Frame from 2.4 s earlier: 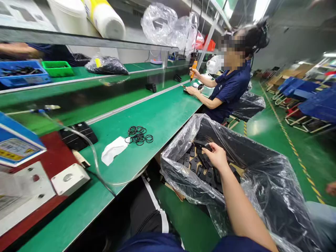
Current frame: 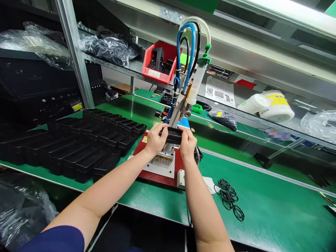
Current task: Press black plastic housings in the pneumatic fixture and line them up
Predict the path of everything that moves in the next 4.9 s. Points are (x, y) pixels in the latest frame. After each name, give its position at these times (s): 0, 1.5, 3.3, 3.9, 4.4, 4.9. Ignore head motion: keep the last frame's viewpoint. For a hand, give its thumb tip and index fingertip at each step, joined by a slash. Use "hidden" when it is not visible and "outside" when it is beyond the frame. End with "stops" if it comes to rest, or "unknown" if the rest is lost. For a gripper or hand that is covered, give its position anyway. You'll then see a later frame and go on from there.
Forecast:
black plastic housing shell: (172, 134) (188, 188) (202, 157) stops
black ribbed plastic cover: (172, 140) (184, 187) hidden hidden hidden hidden
black ribbed plastic cover: hidden hidden hidden hidden (110, 220) (155, 199)
left hand: (166, 127)/(170, 127) (194, 195)/(187, 178) unknown
right hand: (185, 131)/(178, 129) (203, 186)/(201, 171) (216, 184)/(216, 180) (228, 213)/(222, 204) (137, 238)/(140, 201) (158, 211)/(168, 186)

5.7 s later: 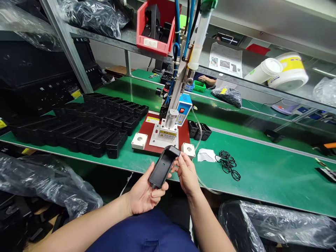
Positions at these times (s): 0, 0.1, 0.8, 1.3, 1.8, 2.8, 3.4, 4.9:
black ribbed plastic cover: (164, 167) (164, 167) (160, 166) (158, 166) (159, 172) (159, 175) (159, 172) (159, 16)
left hand: (154, 164)/(171, 176) (155, 165)/(171, 178) (154, 166)/(168, 177) (153, 167)/(163, 178) (155, 168)/(163, 187) (153, 171)/(166, 191) (153, 171)/(169, 180) (170, 32)/(166, 22)
right hand: (179, 156)/(175, 154) (179, 156)/(175, 158) (174, 158)/(171, 164) (174, 159)/(172, 164) (176, 159)/(173, 149) (173, 162)/(171, 151) (166, 161)/(165, 156) unknown

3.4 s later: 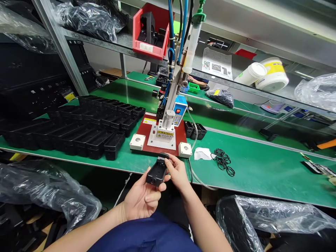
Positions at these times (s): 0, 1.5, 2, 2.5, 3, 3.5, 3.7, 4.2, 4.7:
black ribbed plastic cover: (158, 170) (154, 22) (151, 23) hidden hidden hidden hidden hidden hidden
black ribbed plastic cover: hidden hidden hidden hidden (12, 239) outside (34, 199) (137, 187) (140, 185)
left hand: (152, 169)/(168, 176) (165, 37)/(161, 28) (162, 45)/(161, 40) outside (50, 218)/(47, 222) outside (17, 204)/(22, 206) (138, 186)/(132, 193) (139, 188)/(135, 185)

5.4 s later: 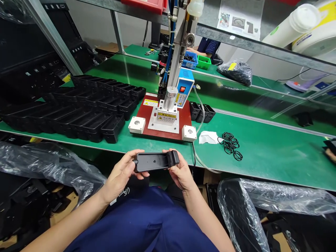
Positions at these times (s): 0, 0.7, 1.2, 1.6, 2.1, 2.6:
left hand: (134, 160)/(142, 151) (148, 178)/(146, 164) (148, 178)/(147, 163) (153, 175)/(148, 161) (146, 173)/(146, 156) (144, 173)/(150, 159)
right hand: (171, 168)/(170, 150) (177, 160)/(167, 149) (178, 160)/(171, 145) (178, 159)/(174, 143) (175, 160)/(174, 140) (173, 159)/(173, 139)

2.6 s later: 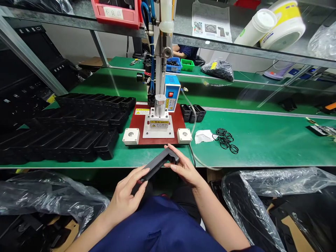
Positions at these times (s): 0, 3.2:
black ribbed plastic cover: (156, 165) (164, 100)
left hand: (144, 185)/(149, 169) (144, 156)/(145, 153)
right hand: (171, 166)/(168, 145) (210, 115)/(204, 110)

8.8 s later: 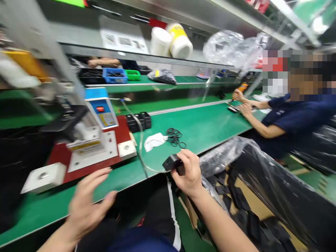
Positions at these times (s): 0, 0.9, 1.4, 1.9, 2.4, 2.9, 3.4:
black plastic housing shell: (174, 164) (49, 176) (49, 109) (61, 108) (64, 110) (59, 110) (60, 110)
left hand: (124, 189)/(118, 170) (44, 184)/(32, 171) (35, 114)/(17, 106) (31, 104)/(44, 100) (37, 105)/(52, 100) stops
right hand: (176, 166)/(176, 155) (66, 179)/(63, 146) (64, 112)/(66, 96) (68, 115)/(78, 102) (66, 115)/(74, 101) (70, 104)/(67, 101) (70, 102)/(70, 100)

